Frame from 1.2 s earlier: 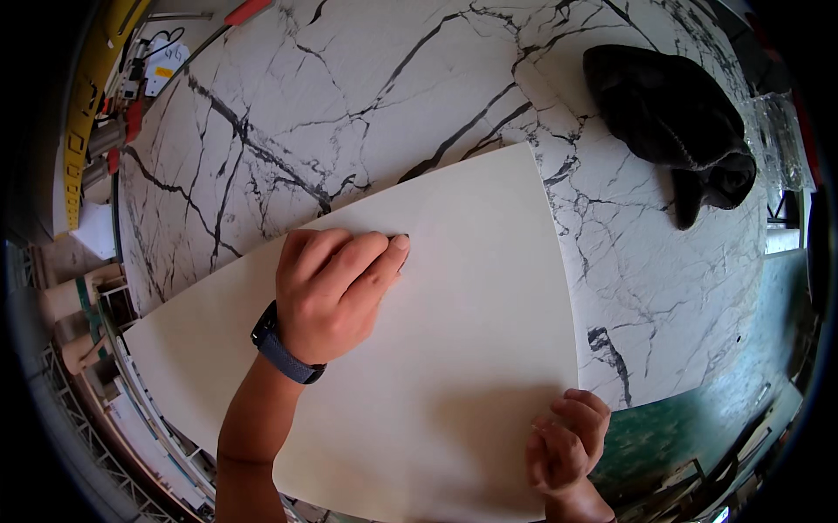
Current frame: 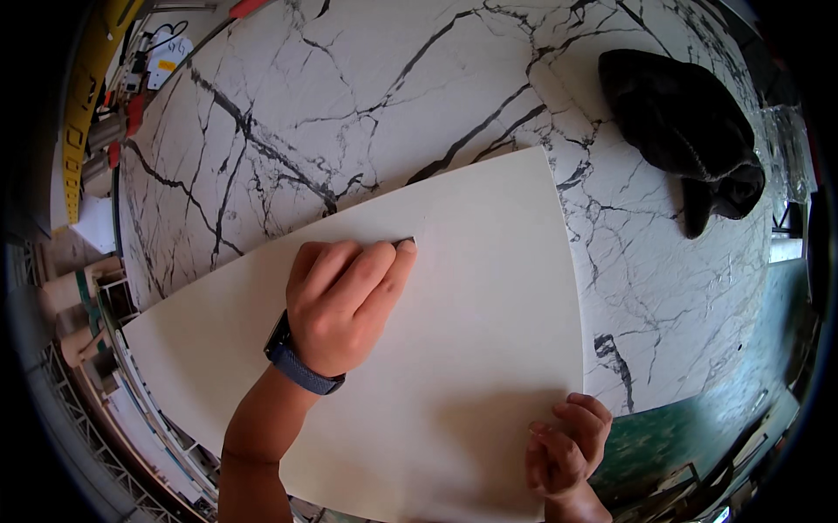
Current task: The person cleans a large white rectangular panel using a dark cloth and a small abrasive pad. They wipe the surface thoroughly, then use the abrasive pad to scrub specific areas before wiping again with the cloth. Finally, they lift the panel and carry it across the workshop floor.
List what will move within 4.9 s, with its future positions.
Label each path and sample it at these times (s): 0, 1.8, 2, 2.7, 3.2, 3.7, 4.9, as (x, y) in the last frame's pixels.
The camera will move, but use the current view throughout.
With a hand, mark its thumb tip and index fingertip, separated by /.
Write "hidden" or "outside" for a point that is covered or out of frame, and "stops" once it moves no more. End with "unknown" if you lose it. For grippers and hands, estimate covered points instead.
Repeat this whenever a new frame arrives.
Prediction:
dark cloth: (683, 126) (366, 308) (702, 201) (740, 266) (369, 368) (739, 237) (729, 224)
small maroon abrasive pad: (403, 243) (198, 443) (197, 448) (209, 450) (207, 468) (236, 463) hidden
left hand: (387, 260)/(406, 244) (178, 451)/(171, 430) (180, 457)/(175, 438) (190, 455)/(188, 438) (188, 472)/(185, 455) (209, 458)/(213, 445) (321, 423)/(319, 395)
right hand: (537, 437)/(534, 426) (309, 339)/(289, 316) (663, 131)/(656, 94) (713, 229)/(710, 175) (314, 390)/(290, 366) (683, 197)/(693, 146) (753, 166)/(753, 152)

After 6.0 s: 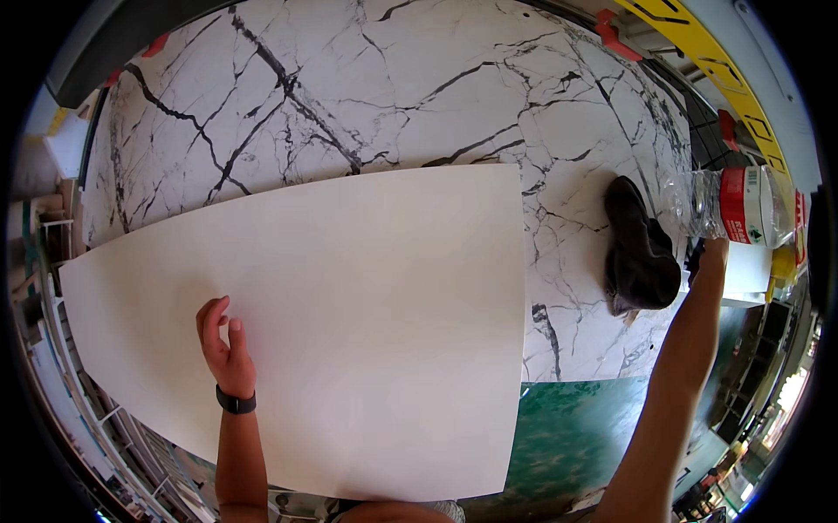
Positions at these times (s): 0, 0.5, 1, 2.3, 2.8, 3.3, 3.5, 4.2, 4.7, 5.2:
thin metal scraper blade: hidden (526, 241) (472, 199) (447, 199) (446, 199) (435, 188) (462, 163) (436, 194) (433, 202) (403, 253)
left hand: (232, 320)/(226, 301) (243, 331)/(234, 309) (241, 337)/(231, 313) (239, 338)/(230, 316) unknown
right hand: (709, 229)/(715, 235) (549, 248)/(538, 231) (493, 205)/(482, 194) (473, 211)/(454, 199) (473, 210)/(454, 198) (465, 196)/(445, 183) (485, 177)/(465, 156) (461, 202)/(463, 201) (458, 213)/(458, 209) (432, 271)/(424, 258)

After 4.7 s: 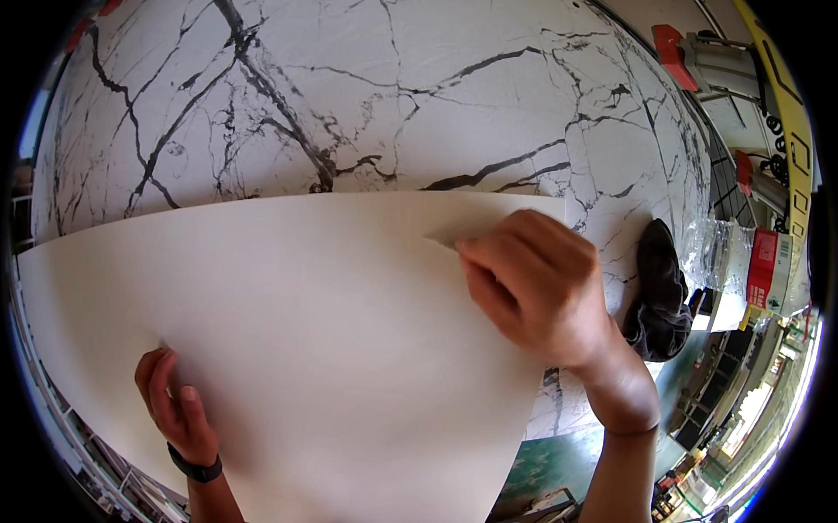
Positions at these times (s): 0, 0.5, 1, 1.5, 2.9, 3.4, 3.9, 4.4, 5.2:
thin metal scraper blade: (448, 241) (398, 312) (510, 231) (484, 233) (639, 221) (477, 364) (478, 360) (471, 350) (462, 345)
left hand: (180, 390)/(168, 356) (182, 388)/(169, 354) (181, 389)/(168, 355) (177, 390)/(165, 355) (185, 363)/(176, 335) (179, 374)/(168, 344) (179, 383)/(177, 352) (178, 388)/(177, 357) unknown
right hand: (482, 260)/(486, 259) (437, 339)/(429, 324) (532, 235)/(524, 224) (499, 238)/(501, 221) (639, 235)/(642, 224) (482, 377)/(488, 366) (478, 366)/(491, 364) (474, 358)/(483, 362) (463, 356)/(472, 359)

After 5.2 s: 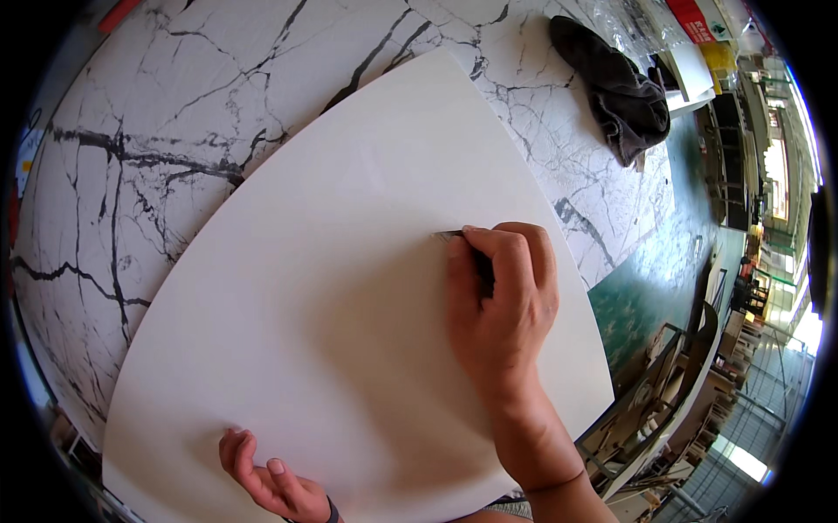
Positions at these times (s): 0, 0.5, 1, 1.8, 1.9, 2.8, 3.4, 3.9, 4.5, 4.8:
thin metal scraper blade: (453, 234) (452, 233) (499, 257) (442, 199) (438, 198) (478, 202) (406, 288) (365, 469) (439, 442) (513, 307)
right hand: (463, 244)/(471, 239) (456, 244)/(464, 236) (496, 270)/(498, 260) (463, 193)/(455, 193) (463, 194)/(455, 195) (490, 210)/(490, 204) (421, 296)/(417, 296) (384, 452)/(373, 431) (483, 452)/(471, 438) (522, 330)/(519, 321)

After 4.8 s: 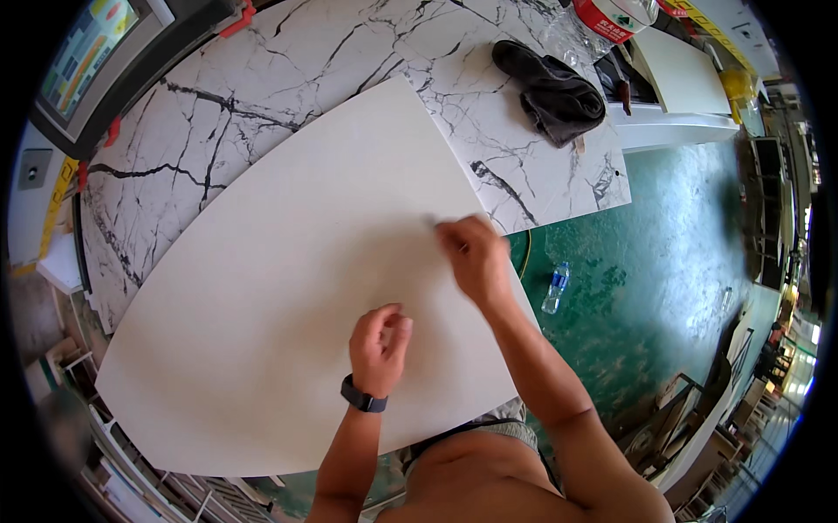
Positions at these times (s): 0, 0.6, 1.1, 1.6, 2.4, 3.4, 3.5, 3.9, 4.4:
dark cloth: (555, 94) (555, 94) (555, 94) (555, 94) (562, 89) (203, 332) (253, 219) (580, 427) (562, 217)
thin metal scraper blade: (433, 224) (456, 189) (460, 189) (435, 201) (610, 292) (630, 298) (641, 304) (684, 285) (607, 136)
left hand: (402, 322)/(396, 313) (320, 337)/(312, 322) (323, 331)/(308, 315) (315, 332)/(305, 317) (550, 100)/(561, 89) (200, 319)/(184, 315) (277, 249)/(263, 232) (609, 403)/(616, 403) (567, 233)/(558, 203)
right hand: (440, 243)/(438, 236) (460, 202)/(457, 185) (464, 203)/(457, 185) (450, 211)/(441, 194) (600, 295)/(608, 280) (626, 298)/(631, 287) (639, 304)/(645, 294) (679, 289)/(683, 277) (601, 142)/(603, 125)

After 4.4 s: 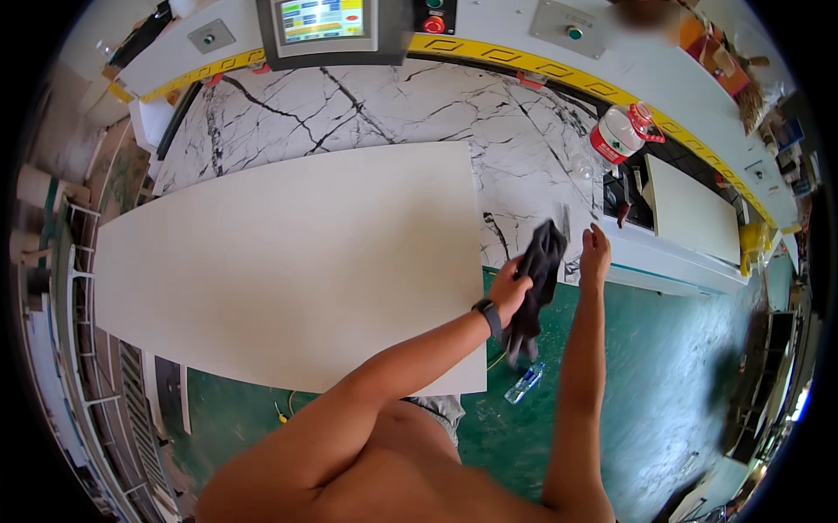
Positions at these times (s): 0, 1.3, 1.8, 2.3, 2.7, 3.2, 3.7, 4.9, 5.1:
large white panel: (288, 268) (236, 275) (213, 281) (218, 262) (220, 276) (199, 299) (217, 345) (343, 283) (365, 306)
dark cloth: (534, 281) (553, 180) stops
left hand: (528, 281)/(531, 262) (171, 357)/(181, 352) (171, 359)/(184, 367) (167, 362)/(173, 345) (159, 360)/(171, 351) (143, 328)/(158, 318) (170, 364)/(186, 348) (228, 355)/(243, 329) (213, 364)/(225, 337)
right hand: (581, 235)/(588, 225) (264, 208)/(261, 190) (217, 178)/(235, 173) (195, 167)/(217, 167) (99, 222)/(119, 226) unknown

